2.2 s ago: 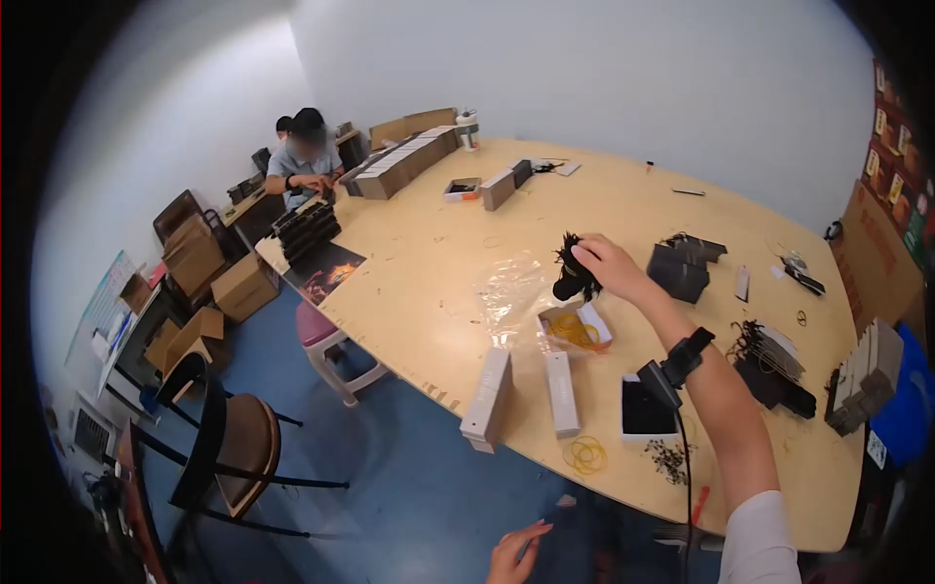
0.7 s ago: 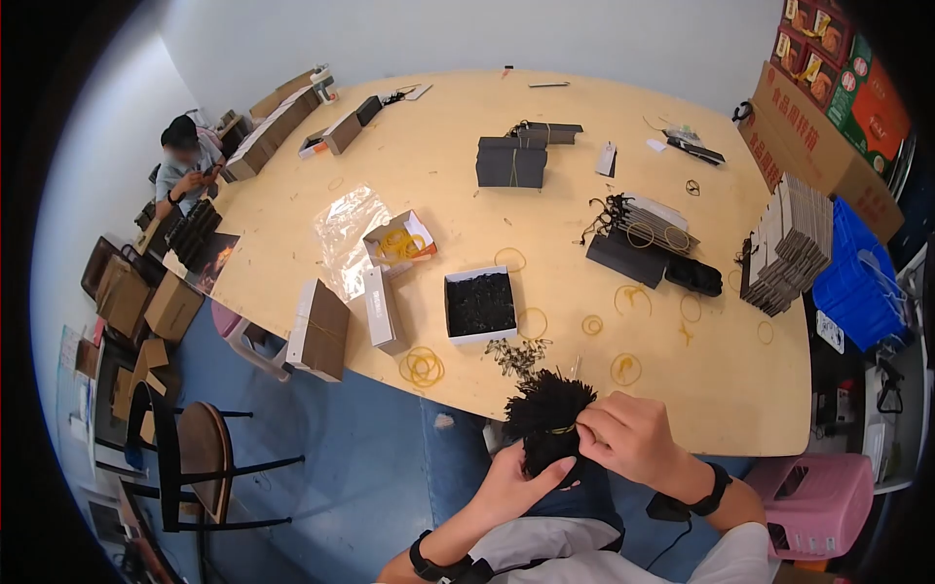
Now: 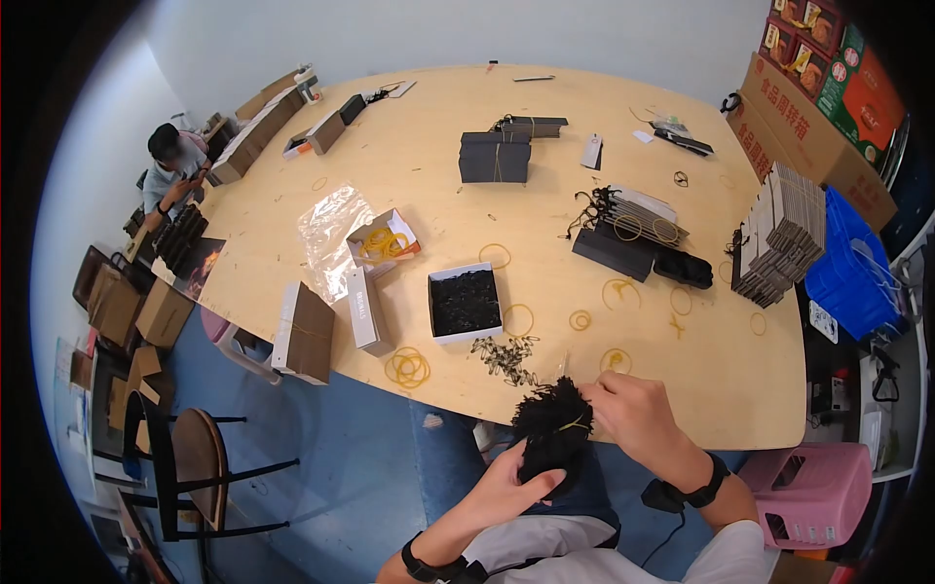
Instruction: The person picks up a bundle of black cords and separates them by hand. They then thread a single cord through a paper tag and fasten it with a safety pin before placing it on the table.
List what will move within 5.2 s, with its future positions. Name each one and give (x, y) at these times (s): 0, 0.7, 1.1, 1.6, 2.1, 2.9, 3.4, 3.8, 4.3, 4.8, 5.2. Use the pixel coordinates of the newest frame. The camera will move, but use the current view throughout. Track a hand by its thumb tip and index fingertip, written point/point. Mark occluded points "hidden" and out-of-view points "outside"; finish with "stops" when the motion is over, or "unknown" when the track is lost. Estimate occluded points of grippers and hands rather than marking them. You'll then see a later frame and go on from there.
bundle of black cords: (552, 434) (560, 456) (566, 474) (560, 495) (565, 467) (579, 457) (581, 442) (534, 421) (511, 413) (502, 414) (493, 407)
yellow rubber band: (573, 423) (573, 455) (575, 466) (572, 500) (583, 448) (606, 438) (656, 361) (684, 307) (609, 295) (566, 231) (532, 207)
left hand: (562, 475)/(564, 447) (531, 507)/(557, 446) (533, 511)/(553, 465) (516, 512)/(558, 484) (529, 501)/(547, 450) (532, 495)/(558, 444) (537, 485)/(547, 432) (511, 471)/(502, 425) (498, 461)/(492, 420) (491, 460)/(482, 420) (498, 454)/(480, 414)
right hand: (594, 404)/(588, 391) (581, 425)/(568, 419) (583, 443)/(580, 438) (579, 461)/(560, 454) (612, 406)/(608, 399) (646, 399)/(643, 397) (684, 366)/(678, 359) (700, 311)/(692, 306) (615, 286)/(600, 287) (561, 237)/(558, 236) (534, 334)/(528, 290)

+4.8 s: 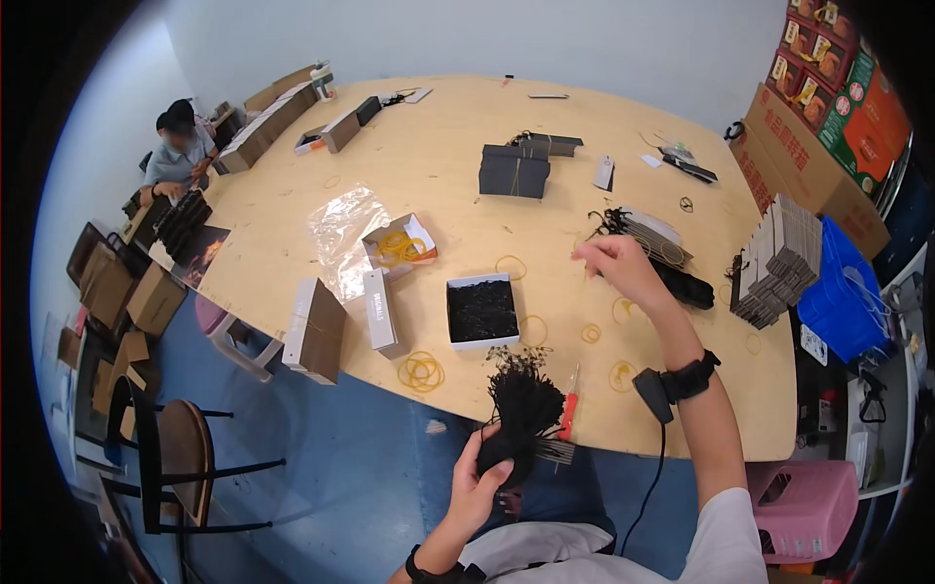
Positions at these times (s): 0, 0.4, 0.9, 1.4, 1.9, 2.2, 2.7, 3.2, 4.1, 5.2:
bundle of black cords: (520, 419) (518, 413) (583, 447) (601, 423) (640, 417) (695, 356) (734, 325) (759, 299) (720, 362) (595, 393)
yellow rubber band: (580, 248) (549, 222) stops
left hand: (509, 463)/(500, 425) (517, 458)/(499, 419) (568, 468)/(561, 428) (556, 465)/(565, 417) (590, 470)/(589, 429) (559, 424)/(556, 386) (557, 436)/(561, 414) (553, 442)/(561, 425) (620, 445)/(600, 384) (651, 444)/(655, 432)
right hand: (582, 253)/(578, 252) (560, 343)/(552, 301) (599, 457)/(585, 429) (624, 439)/(624, 409) (698, 389)/(698, 370) (768, 337)/(762, 331) (801, 283)/(801, 281) (790, 250)/(790, 248) (761, 349)/(762, 315) (760, 385)/(756, 335)

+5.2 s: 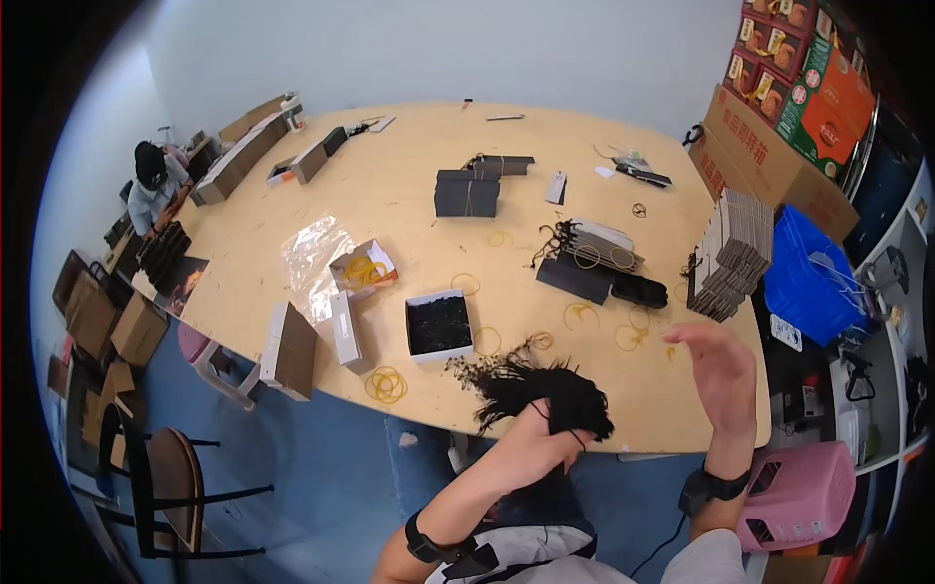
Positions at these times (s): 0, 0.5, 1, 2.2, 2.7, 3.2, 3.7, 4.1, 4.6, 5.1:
bundle of black cords: (548, 394) (604, 496) (618, 352) stops
single black cord: hidden hidden hidden (539, 430) (548, 439) (642, 425) (629, 435) (632, 433) (641, 419) (641, 419)
left hand: (592, 433)/(596, 422) (571, 508)/(576, 481) (563, 376)/(570, 330) (469, 443)/(475, 435) (464, 439)/(473, 433) (480, 421)/(489, 406) (477, 417)/(485, 403) (475, 417)/(486, 403) (477, 420)/(485, 404) (471, 407)/(473, 391)
right hand: (692, 367)/(683, 319) (620, 498)/(606, 467) (676, 345)/(670, 310) (533, 458)/(530, 453) (549, 464)/(555, 463) (646, 394)/(653, 383) (609, 374)/(613, 370) (626, 395)/(626, 387) (612, 398)/(619, 389) (564, 421)/(566, 413)

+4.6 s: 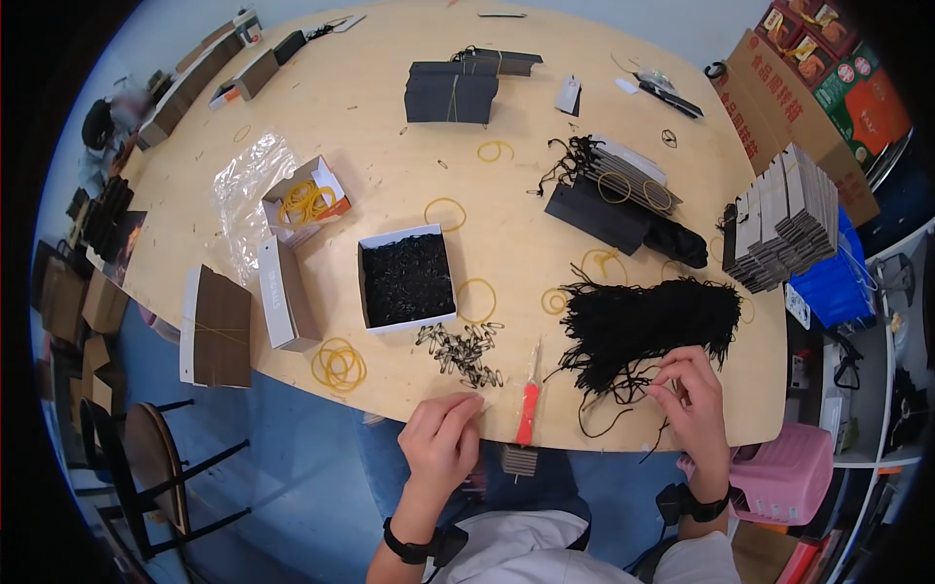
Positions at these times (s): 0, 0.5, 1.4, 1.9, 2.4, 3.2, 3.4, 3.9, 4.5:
single black cord: (587, 426) (575, 421) (512, 389) (499, 388) (507, 404) (598, 380) (580, 383) (570, 363) (566, 425)
small safety pin: hidden (462, 383) (502, 388) (498, 390) (506, 404) (470, 381) (460, 383) (436, 378) hidden
left hand: (464, 418)/(476, 401) (455, 405)/(459, 387) (488, 396)/(492, 382) (493, 397)/(489, 385) (500, 410)/(491, 403) (464, 383)/(459, 385) (454, 386)/(450, 386) (431, 383)/(426, 384) (556, 439)/(556, 432)
right hand: (646, 398)/(656, 388) (580, 425)/(586, 416) (522, 398)/(519, 377) (513, 393)/(512, 371) (519, 398)/(522, 393) (722, 352)/(702, 353) (697, 356)/(683, 348) (725, 339)/(707, 306) (586, 416)/(593, 412)

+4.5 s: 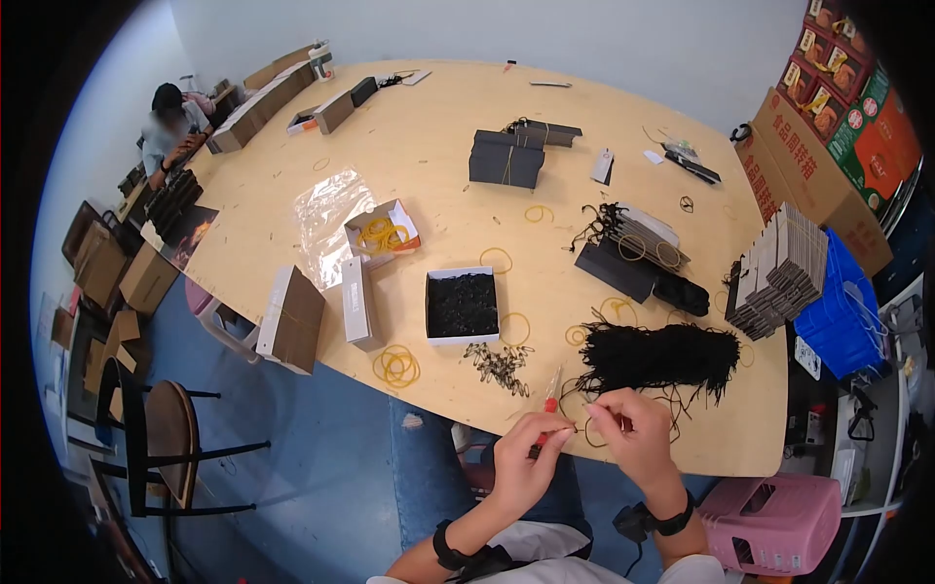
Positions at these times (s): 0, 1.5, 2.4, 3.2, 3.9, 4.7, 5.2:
single black cord: (573, 409) (581, 431) (578, 473) (596, 464) (584, 445) (592, 434) (595, 454)
left hand: (566, 431)/(567, 426) (569, 436)/(567, 430) (575, 467)/(578, 464) (587, 464)/(591, 465) (574, 444)/(580, 433) (582, 438)/(587, 429) (592, 459)/(593, 458)
right hand: (589, 410)/(595, 408) (593, 447)/(598, 439) (585, 467)/(583, 460) (595, 462)/(606, 454) (586, 460)/(602, 447) (599, 447)/(609, 438) (597, 450)/(600, 448)

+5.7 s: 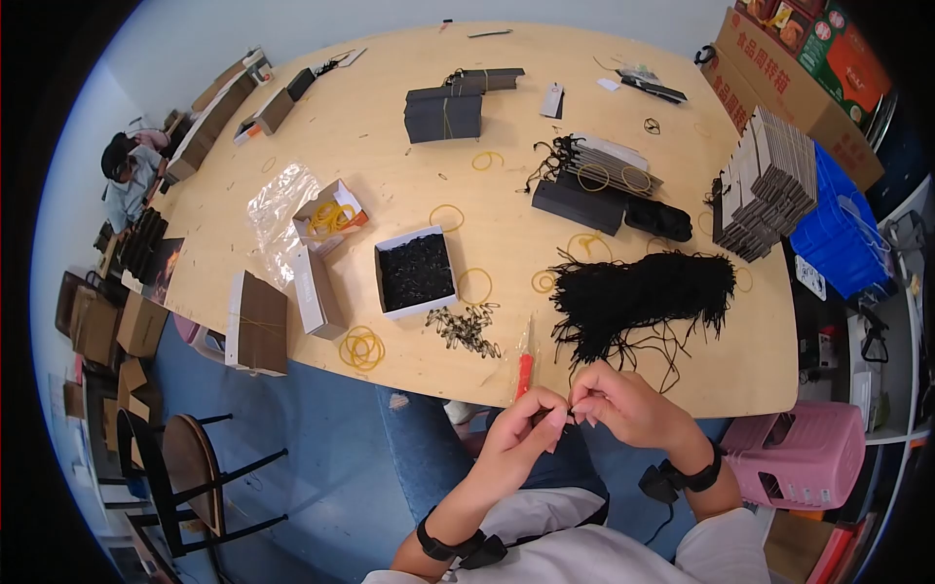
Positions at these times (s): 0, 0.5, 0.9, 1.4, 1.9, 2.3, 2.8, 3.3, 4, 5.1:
single black cord: (570, 415) (561, 406) (563, 405) (557, 399) (554, 395) (552, 403) (552, 404) (551, 401) (558, 408) (550, 411)
left hand: (560, 414)/(567, 417) (553, 404)/(558, 402) (552, 405)/(554, 405) (549, 398)/(555, 397) (549, 393)/(545, 391) (542, 400)/(546, 400) (540, 399)/(549, 404) (539, 401)/(546, 398) (549, 409)/(554, 403) (543, 419)/(526, 399)
right hand: (576, 408)/(577, 401) (566, 408)/(572, 393) (567, 403)/(571, 385) (569, 402)/(567, 389) (565, 394)/(568, 388) (563, 404)/(566, 395) (563, 400)/(562, 392) (564, 409)/(554, 388) (574, 415)/(564, 397) (567, 428)/(578, 421)

